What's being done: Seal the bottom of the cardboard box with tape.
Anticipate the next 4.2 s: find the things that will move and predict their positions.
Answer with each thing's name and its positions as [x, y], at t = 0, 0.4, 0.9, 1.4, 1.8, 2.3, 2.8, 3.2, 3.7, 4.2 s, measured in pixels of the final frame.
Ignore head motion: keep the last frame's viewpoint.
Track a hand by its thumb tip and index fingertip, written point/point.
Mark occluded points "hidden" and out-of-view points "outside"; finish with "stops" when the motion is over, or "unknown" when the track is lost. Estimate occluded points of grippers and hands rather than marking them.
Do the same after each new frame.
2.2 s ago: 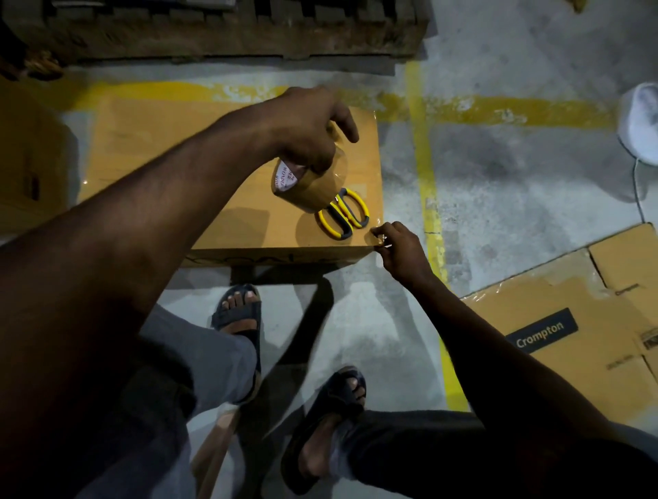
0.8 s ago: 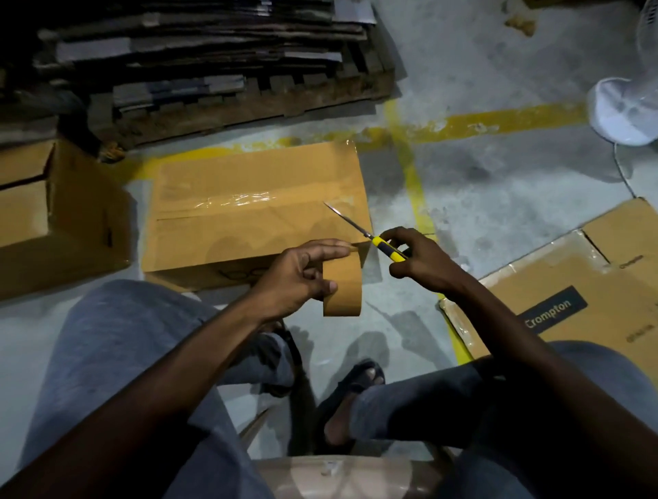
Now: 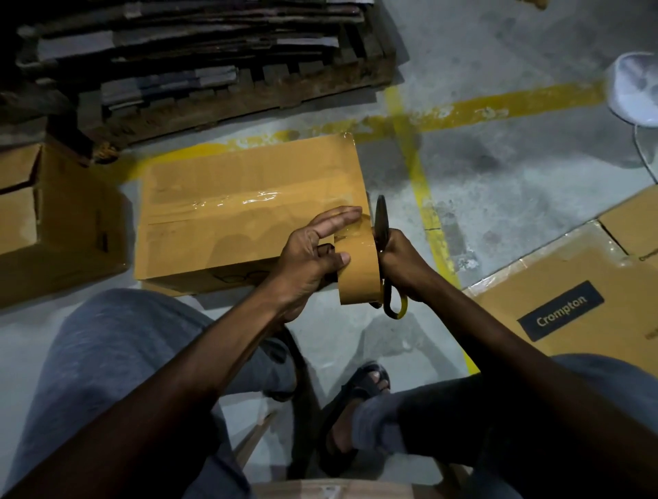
brown packing tape roll: [359, 268] [355, 265] [360, 277] [352, 276] [347, 276] [345, 270] [354, 265] [376, 254] [452, 222] [454, 216]
yellow and black scissors: [386, 262] [383, 235] [395, 241] [389, 244] [390, 245] [398, 266] [400, 289] [412, 283] [484, 253] [453, 256]
left hand: [351, 261]/[363, 218] [347, 264]/[362, 214] [349, 277]/[366, 229] [346, 280]/[359, 237] [337, 277]/[353, 246] [345, 253]/[347, 231] [346, 249]/[360, 233] [374, 252]/[382, 223] [411, 251]/[411, 227] [404, 256]/[406, 243]
right hand: [360, 257]/[359, 259] [389, 258]/[390, 244] [385, 253]/[384, 247] [381, 257]/[379, 251] [372, 261]/[374, 252] [372, 275]/[379, 260] [357, 259]/[363, 245] [379, 259]/[383, 239] [448, 228]/[468, 219] [449, 229]/[469, 207]

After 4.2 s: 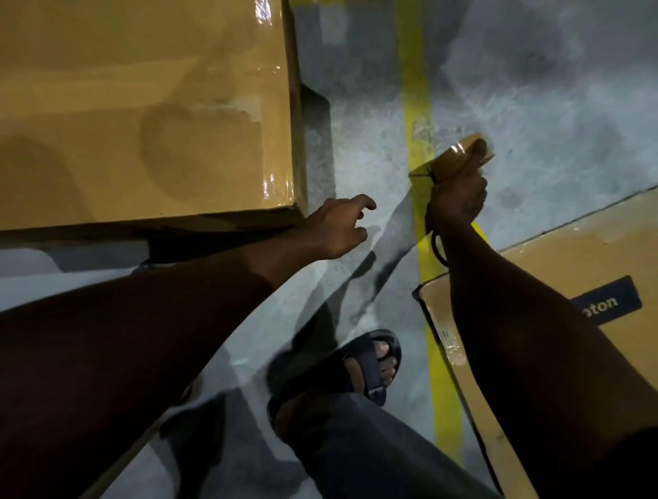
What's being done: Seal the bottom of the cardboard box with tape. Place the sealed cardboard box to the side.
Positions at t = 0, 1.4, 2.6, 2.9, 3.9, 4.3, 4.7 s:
brown packing tape roll: [460, 158] [439, 173] stops
boAt cardboard box: [144, 113] [192, 134] [192, 124] [203, 123] [151, 121] [164, 124] [138, 123]
left hand: [361, 228]/[370, 202] outside outside outside outside outside outside
right hand: [447, 182]/[488, 146] [113, 48]/[190, 29] [307, 21]/[343, 54] [300, 5]/[355, 55] [74, 102]/[129, 64] [16, 119]/[71, 81] outside

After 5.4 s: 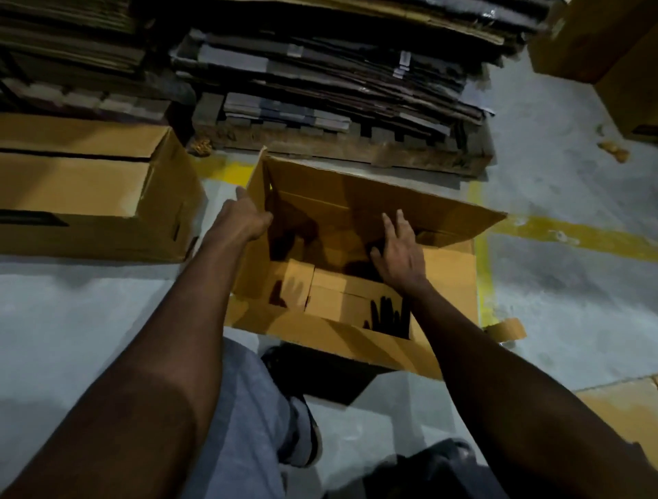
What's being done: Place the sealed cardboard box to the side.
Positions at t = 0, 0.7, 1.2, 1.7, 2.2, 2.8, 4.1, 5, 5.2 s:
boAt cardboard box: [360, 270] [366, 266] [372, 269] [380, 285] [371, 254] [372, 246] [346, 252] outside outside
left hand: [267, 215]/[236, 187] [298, 265]/[293, 243] [279, 336]/[285, 290] [271, 286]/[276, 279] [328, 291]/[348, 248] [315, 272]/[330, 212] [273, 241]/[247, 199] outside outside
right hand: [373, 249]/[388, 214] [382, 244]/[403, 220] [400, 302]/[412, 285] [379, 325]/[378, 304] [382, 265]/[393, 231] [390, 177]/[401, 176] [430, 249]/[452, 246] outside outside

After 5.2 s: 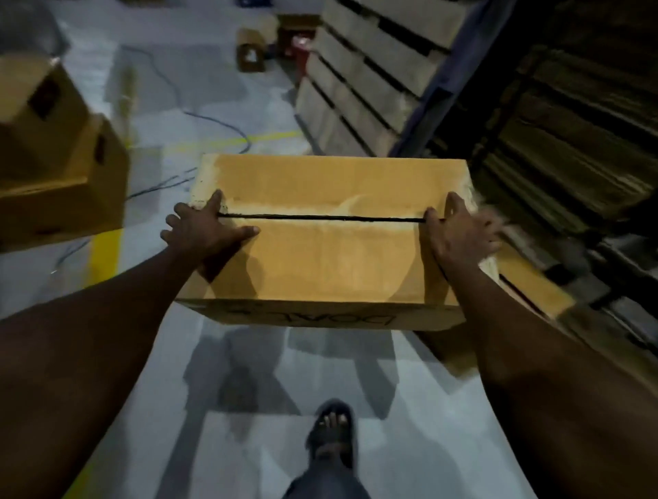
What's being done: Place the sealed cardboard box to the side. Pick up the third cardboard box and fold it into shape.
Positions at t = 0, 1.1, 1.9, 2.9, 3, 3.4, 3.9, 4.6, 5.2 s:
boAt cardboard box: [334, 237] [276, 270] [319, 288] stops
left hand: [259, 228]/[216, 195] [269, 289]/[252, 262] outside unknown
right hand: [432, 210]/[451, 201] [325, 268]/[337, 249] outside unknown

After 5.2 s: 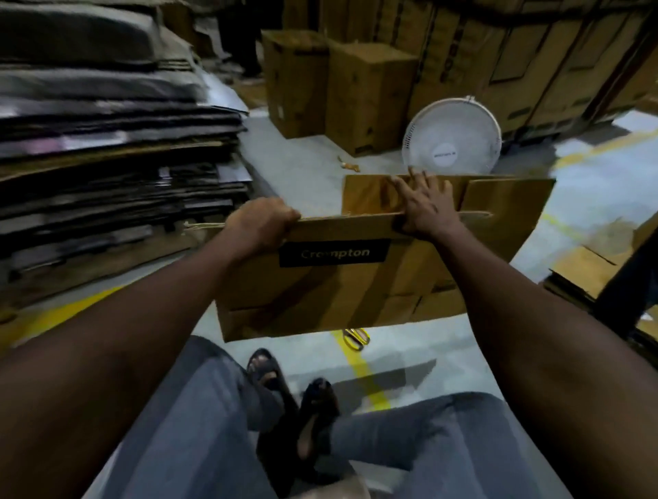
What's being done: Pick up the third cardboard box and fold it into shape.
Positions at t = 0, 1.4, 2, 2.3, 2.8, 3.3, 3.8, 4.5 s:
Crompton cardboard box: [375, 257] [173, 291] [160, 275] [155, 279] [165, 281] [159, 277] [168, 294] [177, 312]
left hand: [287, 228]/[294, 220] [117, 302]/[126, 297] [103, 298]/[111, 292] [108, 303]/[117, 293] [143, 295]/[148, 287] [137, 277]/[143, 271] [143, 284]/[148, 286] [142, 324]/[142, 321]
right hand: [396, 227]/[391, 172] [200, 273]/[198, 267] [205, 260]/[204, 258] [204, 264]/[202, 262] [215, 272]/[211, 265] [203, 265]/[200, 256] [223, 270]/[219, 265] [227, 282]/[226, 279]

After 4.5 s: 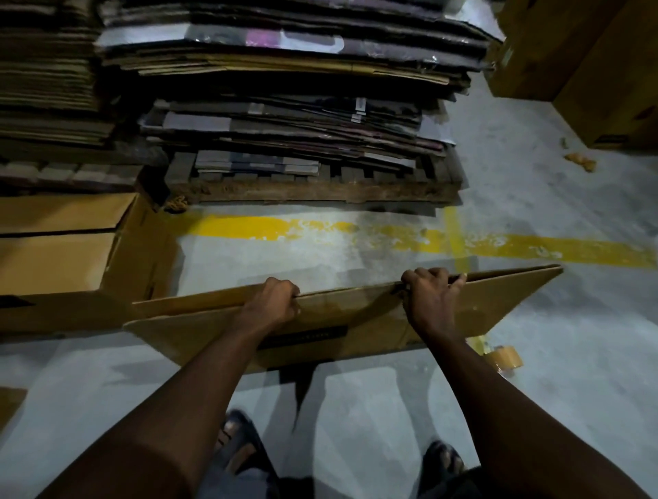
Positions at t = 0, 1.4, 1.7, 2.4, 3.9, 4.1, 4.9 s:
Crompton cardboard box: [344, 324] [333, 300] [337, 303] [314, 300] [333, 308] stops
left hand: [294, 307]/[293, 300] [305, 340]/[336, 333] [307, 351]/[326, 344] [293, 363]/[307, 363] [274, 347]/[265, 335] [291, 331]/[280, 321] [267, 331]/[237, 294]
right hand: [405, 293]/[405, 287] [353, 266]/[346, 246] [396, 256]/[398, 244] [375, 242]/[376, 228] [392, 322]/[404, 310] [389, 312]/[399, 296] [400, 319]/[406, 287]

